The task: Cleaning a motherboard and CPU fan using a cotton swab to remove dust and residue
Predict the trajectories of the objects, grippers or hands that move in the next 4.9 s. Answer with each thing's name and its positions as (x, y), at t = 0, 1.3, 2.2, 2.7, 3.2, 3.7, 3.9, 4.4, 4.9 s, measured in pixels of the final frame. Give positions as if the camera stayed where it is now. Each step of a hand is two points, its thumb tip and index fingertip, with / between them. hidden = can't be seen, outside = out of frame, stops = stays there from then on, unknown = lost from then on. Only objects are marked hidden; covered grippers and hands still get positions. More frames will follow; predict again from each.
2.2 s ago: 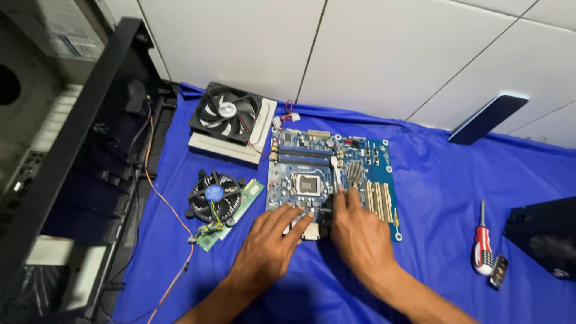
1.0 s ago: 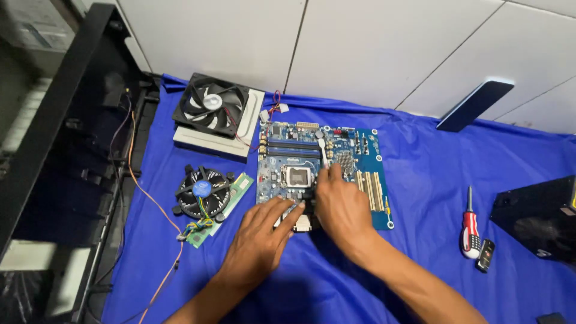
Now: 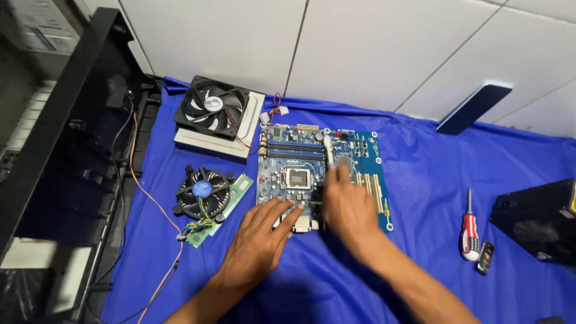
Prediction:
white and pink toothbrush: (330, 159) (298, 151) (330, 177) (407, 197) (409, 190) (407, 182) (392, 175) (379, 157) (380, 159)
right hand: (336, 191)/(333, 165) (309, 189)/(303, 160) (338, 207)/(334, 184) (427, 207)/(412, 195) (414, 182)/(423, 188) (412, 176)/(421, 182) (397, 170)/(405, 174) (384, 152)/(390, 155) (387, 157)/(391, 158)

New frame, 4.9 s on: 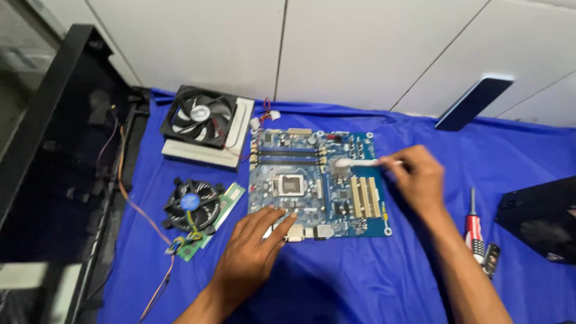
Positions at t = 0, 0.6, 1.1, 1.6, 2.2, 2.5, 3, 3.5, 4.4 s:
white and pink toothbrush: (374, 163) (374, 187) (375, 186) (339, 205) (353, 210) (358, 209) (363, 209) (357, 222) (350, 233)
round CPU cooler fan with finned heatsink: (192, 205) (192, 205) (198, 198) (260, 193) (282, 202) (300, 211) (319, 225) (315, 228) (318, 235)
left hand: (282, 239)/(294, 218) (270, 226)/(275, 202) (220, 218)/(187, 176) (282, 213)/(253, 162) (295, 231)/(275, 177) (296, 237)/(292, 182) (308, 249)/(325, 195) (321, 253)/(311, 186) (323, 275)/(311, 201)
right hand: (382, 160)/(386, 161) (383, 191)/(384, 186) (386, 191)/(384, 185) (360, 212)/(356, 204) (372, 213)/(366, 208) (376, 211)/(372, 207) (378, 211)/(374, 207) (371, 223)/(366, 217) (365, 230)/(359, 227)

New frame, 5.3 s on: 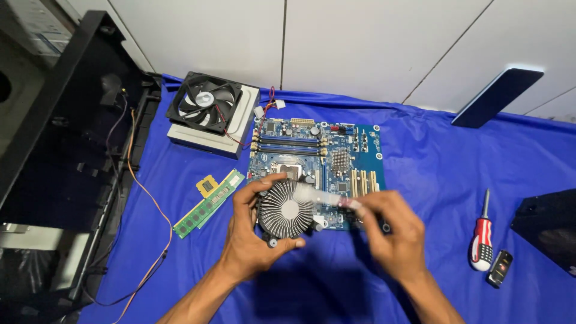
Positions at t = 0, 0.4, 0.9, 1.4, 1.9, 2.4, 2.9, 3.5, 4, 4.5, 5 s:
white and pink toothbrush: (342, 202) (323, 218) (343, 205) (342, 209) (344, 211) (345, 216) (346, 208) (324, 193) (323, 202) (328, 198) (327, 203)
round CPU cooler fan with finned heatsink: (286, 210) (295, 211) (296, 218) (289, 215) (291, 213) (296, 217) (295, 216) (268, 195) (279, 205) (282, 208) (287, 215)
left hand: (304, 245)/(267, 186) (311, 244)/(280, 194) (310, 253)/(279, 199) (301, 252)/(270, 193) (302, 251)/(270, 192) (306, 254)/(278, 191) (305, 254)/(276, 191) (288, 226)/(241, 180) (295, 239)/(258, 185) (295, 245)/(260, 188) (299, 255)/(267, 191)
right hand: (358, 208)/(355, 202) (341, 221)/(336, 216) (361, 210)/(353, 204) (360, 212)/(349, 208) (368, 206)/(352, 204) (371, 209)/(347, 208) (371, 204)/(352, 200) (346, 210)/(335, 192) (346, 212)/(332, 199) stops

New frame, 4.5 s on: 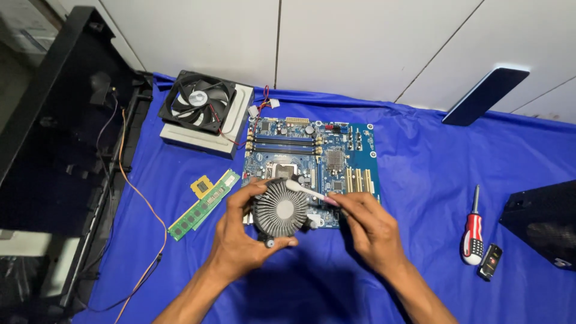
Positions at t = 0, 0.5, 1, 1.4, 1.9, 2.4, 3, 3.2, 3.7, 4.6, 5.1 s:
white and pink toothbrush: (326, 198) (325, 202) (323, 210) (349, 199) (347, 233) (347, 230) (340, 209) (331, 212) (330, 211) (352, 210) (337, 205)
round CPU cooler fan with finned heatsink: (281, 209) (286, 216) (285, 212) (269, 201) (316, 218) (323, 244) (295, 210) (298, 212) (296, 210) (287, 206) (285, 205)
left hand: (294, 245)/(258, 189) (298, 255)/(265, 192) (299, 249)/(263, 190) (288, 238)/(243, 182) (320, 278)/(299, 219) (329, 287)/(314, 202) (294, 241)/(272, 174) (300, 245)/(279, 176) (294, 241)/(276, 178) (287, 239)/(263, 177) (286, 238)/(263, 179)
right hand: (344, 211)/(332, 196) (346, 212)/(331, 198) (345, 217)/(331, 206) (371, 204)/(354, 196) (338, 222)/(342, 200) (340, 212)/(339, 211) (353, 213)/(344, 205) (345, 217)/(338, 207) (343, 218)/(336, 206) (363, 207)/(355, 209) (351, 211)/(341, 199)

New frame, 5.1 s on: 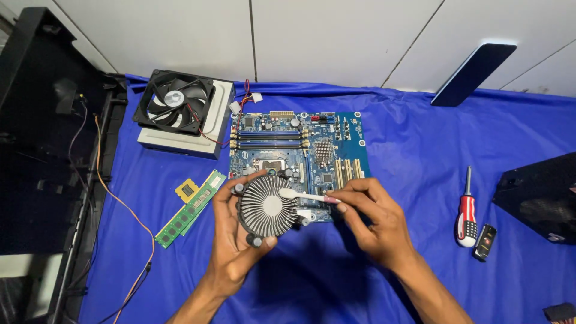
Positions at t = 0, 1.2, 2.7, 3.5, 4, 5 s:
white and pink toothbrush: (326, 199) (323, 204) (313, 220) (317, 221) (330, 207) (315, 230)
round CPU cooler fan with finned heatsink: (269, 205) (261, 202) (260, 211) (260, 214) (263, 220) (273, 226)
left hand: (273, 240)/(245, 180) (268, 236)/(237, 178) (242, 233)/(249, 177) (242, 236)/(249, 179) (231, 214)/(260, 180) (241, 216)/(277, 188)
right hand: (341, 204)/(329, 193) (341, 208)/(325, 197) (325, 218)/(322, 215) (327, 217)/(320, 220) (342, 205)/(337, 202) (327, 225)/(317, 224)

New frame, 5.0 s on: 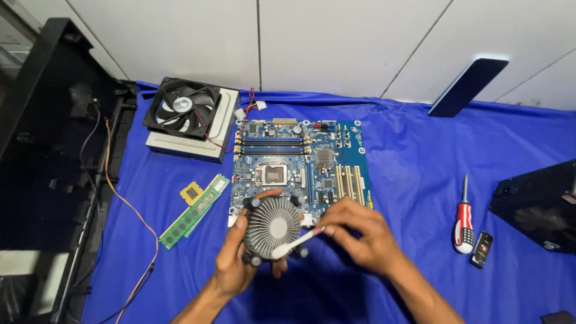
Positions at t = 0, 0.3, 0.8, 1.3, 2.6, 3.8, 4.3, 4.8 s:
white and pink toothbrush: (314, 232) (320, 204) (330, 206) (326, 210) (313, 214) (309, 220) (319, 205) (323, 214)
round CPU cooler fan with finned heatsink: (274, 228) (284, 228) (288, 220) (284, 217) (284, 221) (281, 223) (278, 222) (275, 217)
left hand: (244, 217)/(278, 192) (265, 236)/(271, 185) (284, 251)/(270, 186) (281, 247)/(261, 174) (286, 259)/(262, 181) (283, 259)/(266, 195) (278, 260)/(262, 198) (276, 255)/(256, 193)
right hand: (326, 228)/(317, 227) (333, 206)/(325, 204) (342, 208)/(335, 205) (336, 210)/(327, 209) (326, 218)/(317, 212) (321, 222)/(311, 219) (332, 209)/(324, 207) (334, 215)/(326, 214)

